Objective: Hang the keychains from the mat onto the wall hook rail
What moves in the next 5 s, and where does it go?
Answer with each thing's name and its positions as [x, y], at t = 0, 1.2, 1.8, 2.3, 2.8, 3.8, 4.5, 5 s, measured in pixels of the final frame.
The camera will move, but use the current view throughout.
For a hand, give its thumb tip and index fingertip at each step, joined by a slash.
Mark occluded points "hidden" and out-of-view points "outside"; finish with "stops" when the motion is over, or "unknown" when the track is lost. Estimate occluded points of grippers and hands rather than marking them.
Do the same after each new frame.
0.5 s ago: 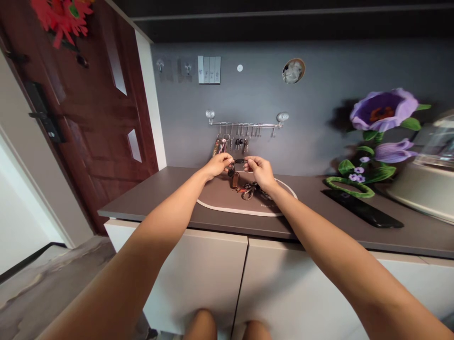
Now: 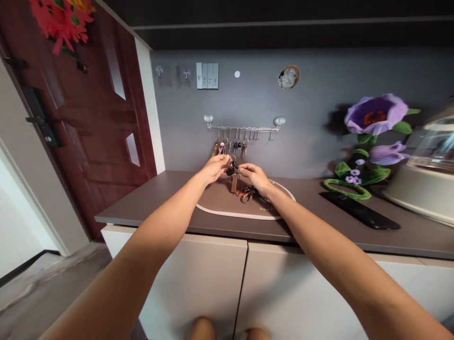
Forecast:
keychain with brown leather strap: [233, 176] [248, 159] stops
left hand: [231, 156]/[231, 160] [234, 166]/[236, 170] [236, 170]/[238, 174] [237, 170]/[238, 174] [238, 173]/[240, 177] [240, 176]/[241, 179] stops
right hand: [240, 168]/[239, 168] [252, 145]/[253, 149] unknown

